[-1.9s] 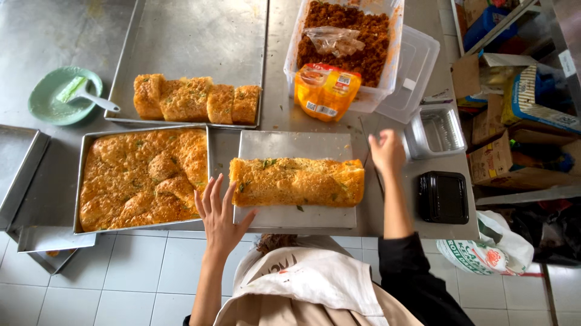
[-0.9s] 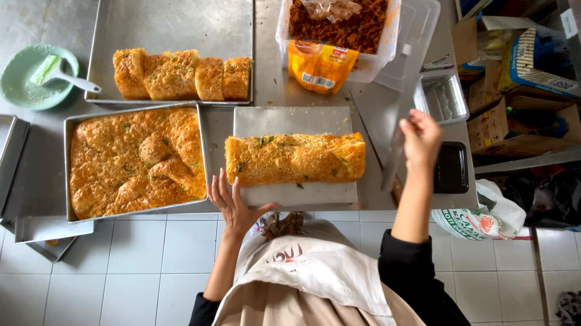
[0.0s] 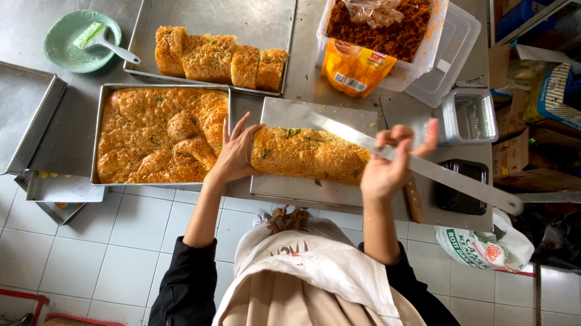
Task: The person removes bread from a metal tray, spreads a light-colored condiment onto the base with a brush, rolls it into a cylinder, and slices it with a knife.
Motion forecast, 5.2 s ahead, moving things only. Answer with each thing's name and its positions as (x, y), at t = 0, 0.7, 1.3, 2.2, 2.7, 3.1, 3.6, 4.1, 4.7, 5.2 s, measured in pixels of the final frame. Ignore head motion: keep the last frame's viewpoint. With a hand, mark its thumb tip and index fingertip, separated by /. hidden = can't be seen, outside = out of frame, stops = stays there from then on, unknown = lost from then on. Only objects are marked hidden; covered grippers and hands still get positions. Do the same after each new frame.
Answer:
long steel ruler: (413, 163) (341, 154) (333, 156) (326, 157) (325, 157) (329, 156) (327, 156) stops
serrated knife with wooden handle: (400, 165) (400, 165) (400, 165) (400, 165) (405, 163) (422, 157) (492, 213) (265, 171) (250, 175) (252, 175)
left hand: (269, 178)/(260, 123) (302, 182)/(280, 152) (303, 182)/(295, 156) (306, 184)/(300, 155) (305, 185)/(300, 156) (305, 181)/(302, 157) (303, 178)/(302, 157) (299, 179)/(295, 158) (300, 178)/(291, 155) (300, 178)/(291, 154)
right hand: (405, 142)/(430, 120) (355, 142)/(362, 121) (406, 161)/(409, 157) (397, 164)/(401, 158) (406, 184)/(418, 175) (414, 206)/(414, 190) (457, 254)/(491, 262) (281, 202)/(285, 197) (267, 207)/(266, 203) (266, 207)/(266, 205)

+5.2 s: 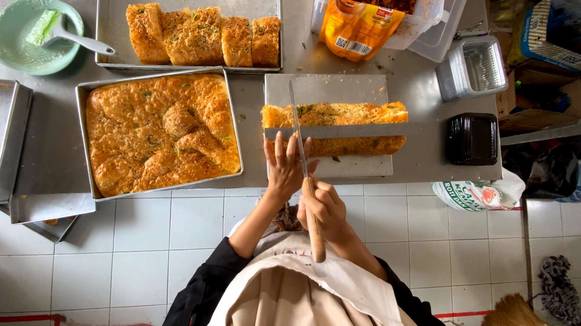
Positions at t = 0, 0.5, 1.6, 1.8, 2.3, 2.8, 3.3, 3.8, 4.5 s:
serrated knife with wooden handle: (304, 168) (304, 173) (345, 169) (341, 169) (339, 169) (354, 201) (386, 183) (370, 176) (394, 194)
left hand: (319, 160)/(309, 137) (318, 159)/(308, 138) (317, 159)/(314, 138) (319, 160)/(315, 138) (322, 163)/(319, 138) (322, 162)/(318, 137) (324, 165)/(315, 135) (335, 171)/(330, 139) (335, 172)/(330, 139)
right hand: (301, 197)/(304, 195) (304, 206)/(305, 204) (340, 203)/(345, 201) (335, 200)/(340, 198) (332, 200)/(338, 198) (356, 230)/(361, 228) (378, 212)/(389, 212) (364, 204)/(371, 202) (394, 227)/(400, 222)

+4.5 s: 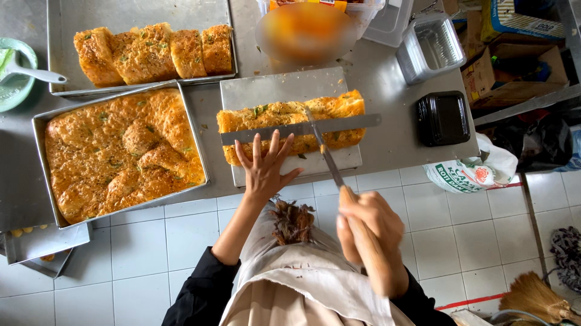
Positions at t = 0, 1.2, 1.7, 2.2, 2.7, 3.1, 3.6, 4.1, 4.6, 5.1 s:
long steel ruler: (301, 129) (297, 127) (297, 127) (297, 127) (297, 126) (296, 127) (300, 142) (262, 79) (273, 84) (273, 84)
serrated knife with wooden handle: (338, 179) (354, 154) (354, 152) (353, 151) (369, 153) (445, 174) (463, 186) (457, 174) (296, 143) (264, 143)
left hand: (305, 168)/(292, 137) (303, 166)/(291, 135) (303, 167)/(291, 135) (303, 166)/(291, 135) (303, 166)/(290, 135) (295, 156)/(284, 131) (280, 136)/(269, 124) (241, 86)/(227, 93) (269, 174)/(252, 106) (250, 169)/(218, 100)
right hand: (346, 213)/(348, 207) (354, 182)/(358, 177) (353, 179)/(358, 175) (353, 177)/(357, 174) (369, 174)/(373, 171) (460, 209)/(483, 199) (484, 220)/(494, 225) (487, 248)/(460, 224) (297, 186)/(302, 163) (267, 177)/(269, 156)

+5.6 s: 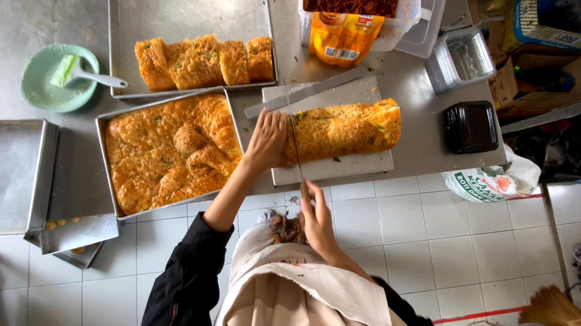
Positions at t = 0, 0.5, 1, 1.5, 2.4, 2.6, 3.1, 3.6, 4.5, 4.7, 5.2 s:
serrated knife with wooden handle: (300, 172) (304, 182) (304, 187) (299, 177) (338, 148) (335, 142) (326, 142) (322, 143) (321, 163) (325, 194) (362, 188)
left hand: (296, 169)/(280, 111) (295, 165)/(282, 114) (293, 160)/(283, 114) (291, 163)/(283, 114) (316, 167)/(303, 104) (318, 166)/(304, 106) (312, 148)/(306, 101) (313, 146)/(306, 110) (315, 153)/(307, 108) (314, 152)/(303, 105) (303, 158)/(311, 97)
right hand: (302, 199)/(303, 183) (309, 212)/(308, 198) (309, 223)/(309, 207) (305, 218)/(305, 203) (341, 190)/(343, 173) (339, 183)/(339, 166) (330, 176)/(330, 160) (325, 178)/(324, 166) (325, 199)/(328, 184) (331, 231)/(332, 215) (366, 232)/(363, 216)

